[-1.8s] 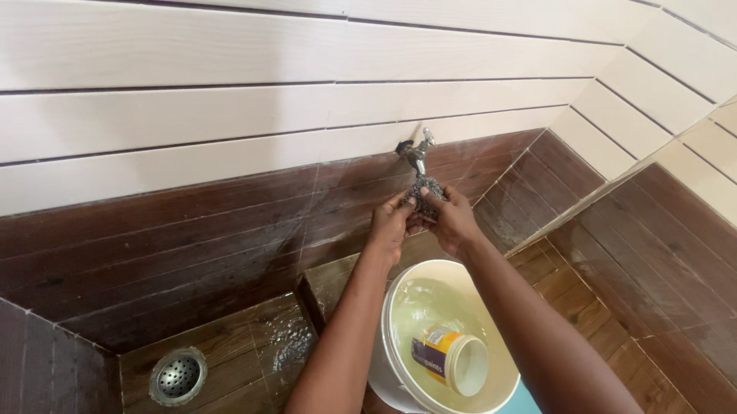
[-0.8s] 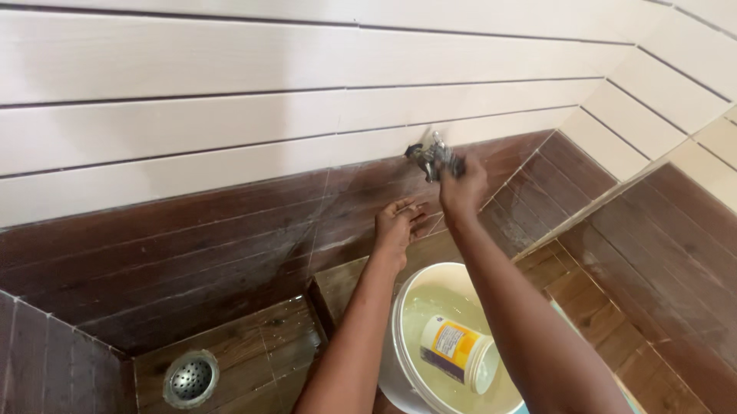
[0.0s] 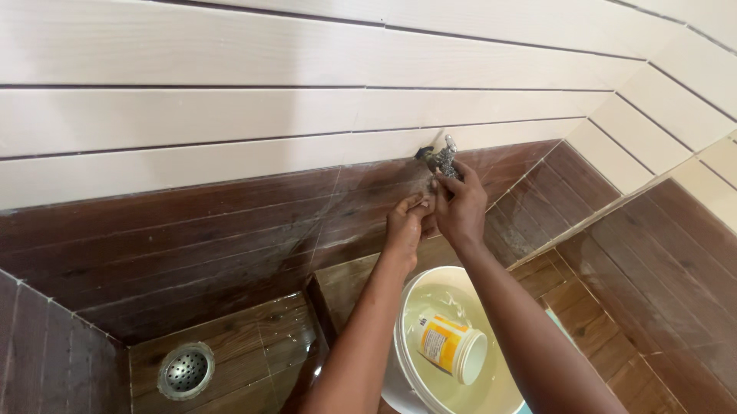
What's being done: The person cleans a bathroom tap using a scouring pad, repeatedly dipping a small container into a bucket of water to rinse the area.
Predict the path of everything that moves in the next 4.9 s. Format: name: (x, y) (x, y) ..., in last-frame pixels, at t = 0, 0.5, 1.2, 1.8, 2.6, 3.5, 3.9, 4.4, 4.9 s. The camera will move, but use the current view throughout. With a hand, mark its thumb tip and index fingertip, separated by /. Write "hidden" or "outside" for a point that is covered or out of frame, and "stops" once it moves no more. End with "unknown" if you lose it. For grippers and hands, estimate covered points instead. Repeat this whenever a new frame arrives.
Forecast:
steel wool scouring pad: (448, 164) (453, 161) (453, 157) (465, 166) (451, 165) (459, 165) (457, 171) (448, 159) (450, 163)
left hand: (427, 204)/(427, 196) (424, 263)/(418, 252) (429, 261)/(425, 258) (436, 220)/(441, 181) (447, 210)/(439, 170) (442, 220)/(441, 175) (448, 212)/(442, 170) (447, 219)/(436, 170) (446, 225)/(441, 192)
right hand: (438, 182)/(440, 171) (460, 155)/(447, 164) (449, 173)/(452, 165) (462, 162)/(464, 155) (451, 167)/(455, 161) (457, 163)/(459, 158) (451, 171)/(459, 162) (445, 172)/(443, 157) (438, 186)/(439, 173)

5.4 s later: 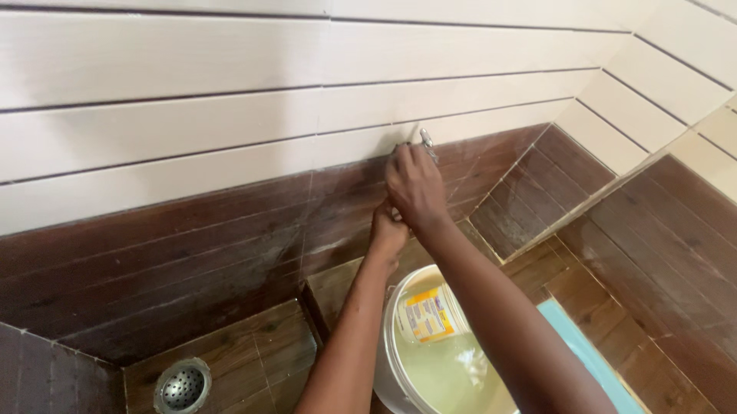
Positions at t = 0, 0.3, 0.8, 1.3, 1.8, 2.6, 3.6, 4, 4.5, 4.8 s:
steel wool scouring pad: (428, 166) (429, 168) (436, 172) (442, 175) (435, 164) (431, 172) (393, 239) (406, 243) (419, 240) (417, 238)
left hand: (414, 212)/(409, 193) (426, 222)/(416, 180) (421, 211)/(422, 196) (406, 220)/(404, 188) (414, 219)/(418, 181) (417, 223)/(418, 186) (419, 148)/(412, 154) (419, 143)/(404, 143) (404, 155)/(408, 150) (393, 160)/(394, 163)
right hand: (398, 170)/(397, 158) (434, 178)/(430, 171) (407, 180)/(404, 160) (439, 173)/(441, 161) (423, 164)/(428, 157) (426, 173)/(427, 165) (390, 238)/(396, 229) (405, 242)/(410, 237) (422, 234)/(426, 231) (419, 236)/(422, 233)

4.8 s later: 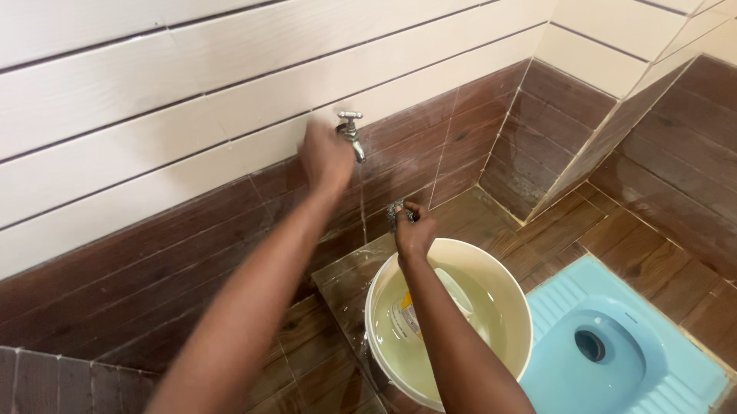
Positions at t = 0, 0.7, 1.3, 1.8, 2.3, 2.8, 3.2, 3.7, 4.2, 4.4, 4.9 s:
steel wool scouring pad: (397, 212) (390, 221) (389, 220) (393, 206) (393, 208) (398, 203) (401, 171) (362, 138) (367, 130) (360, 136) (374, 131)
left hand: (336, 140)/(340, 142) (361, 164)/(368, 164) (336, 61)/(347, 86) (374, 106)/(346, 112) (360, 120)/(354, 112) (348, 128)/(338, 123) (360, 108)/(340, 107) (352, 109)/(339, 90) (350, 102)/(338, 95) (336, 126)/(337, 132) (362, 173)/(354, 150)
right hand: (398, 209)/(403, 206) (393, 212)/(397, 210) (391, 211)/(396, 211) (394, 204)/(400, 200) (393, 204)/(399, 200) (399, 200)/(406, 195) (401, 176)/(409, 161) (358, 136)/(358, 129) (367, 123)/(365, 120) (362, 137)/(358, 120) (367, 136)/(373, 116)

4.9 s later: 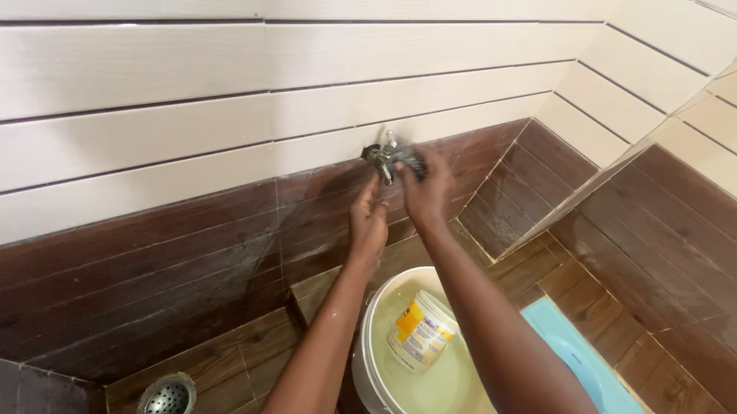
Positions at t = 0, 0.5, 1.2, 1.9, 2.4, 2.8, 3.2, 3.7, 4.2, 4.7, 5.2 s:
steel wool scouring pad: (408, 161) (397, 162) (407, 154) (405, 157) (406, 157) (403, 164) (395, 169) (391, 178) (381, 199) (351, 158) (356, 155)
left hand: (383, 198)/(377, 173) (380, 199)/(384, 169) (386, 205)/(386, 163) (381, 209)/(388, 173) (381, 208)/(386, 170) (379, 208)/(385, 171) (380, 204)/(387, 172) (380, 201)/(382, 180) (386, 212)/(382, 182) (360, 169)/(336, 148) (361, 163)/(343, 153)
right hand: (399, 164)/(409, 147) (392, 164)/(399, 157) (401, 148)/(405, 144) (402, 150)/(403, 141) (400, 153)/(405, 144) (399, 161)/(400, 151) (395, 168)/(392, 158) (394, 181)/(392, 169) (392, 208)/(393, 190) (386, 160)/(386, 161) (381, 165)/(385, 173)

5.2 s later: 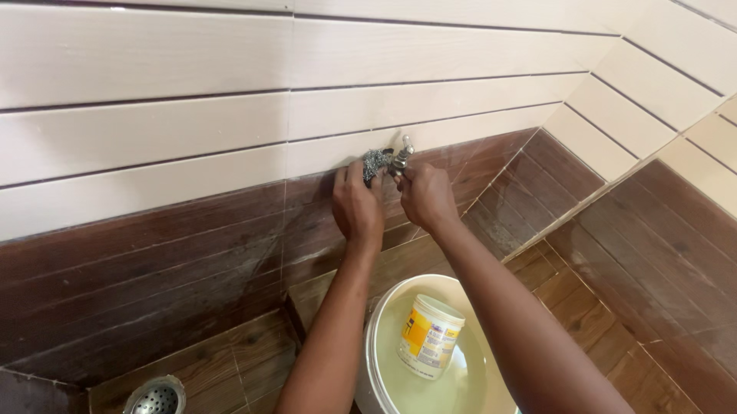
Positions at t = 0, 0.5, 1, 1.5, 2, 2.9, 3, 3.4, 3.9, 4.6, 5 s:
steel wool scouring pad: (374, 164) (375, 169) (381, 164) (392, 149) (379, 161) (380, 157) (379, 160) (370, 188) (382, 163) (387, 177) (380, 169)
left hand: (379, 173)/(362, 161) (384, 185)/(389, 154) (375, 176)/(382, 151) (384, 163)/(382, 141) (370, 174)/(382, 151) (376, 168)/(389, 146) (372, 175)/(389, 150) (367, 201)/(375, 184) (374, 184)/(387, 155) (384, 191)/(379, 162) (389, 175)/(387, 165)

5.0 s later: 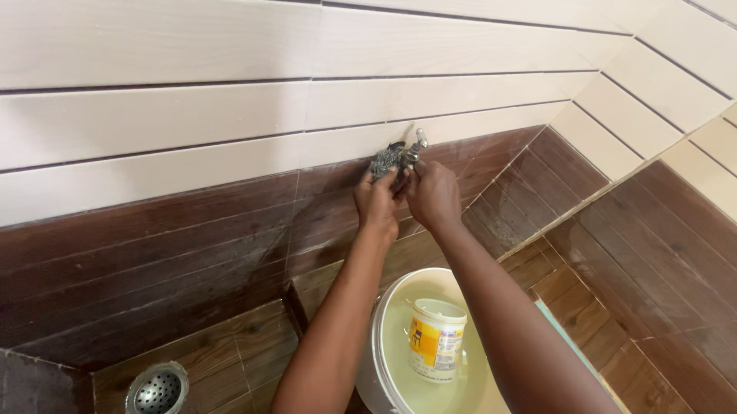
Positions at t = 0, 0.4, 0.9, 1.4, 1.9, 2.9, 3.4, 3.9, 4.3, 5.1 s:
steel wool scouring pad: (386, 162) (392, 176) (390, 178) (394, 185) (397, 184) (392, 161) (397, 153) (393, 153) (382, 173) (447, 183)
left hand: (395, 169)/(393, 158) (393, 164)/(389, 163) (395, 167)/(392, 167) (399, 171)/(402, 168) (396, 171)/(394, 171) (399, 165)/(396, 162) (400, 165)/(403, 156) (399, 157)/(399, 151) (390, 164)/(386, 165) (401, 187)/(397, 177)
right hand: (412, 170)/(415, 175) (409, 172)/(414, 179) (408, 171)/(413, 178) (410, 173)/(415, 179) (414, 174)/(419, 182) (421, 185)/(416, 185) (419, 182)/(417, 178) (421, 185)/(417, 180) (411, 188)/(423, 164) (440, 185)/(458, 163)

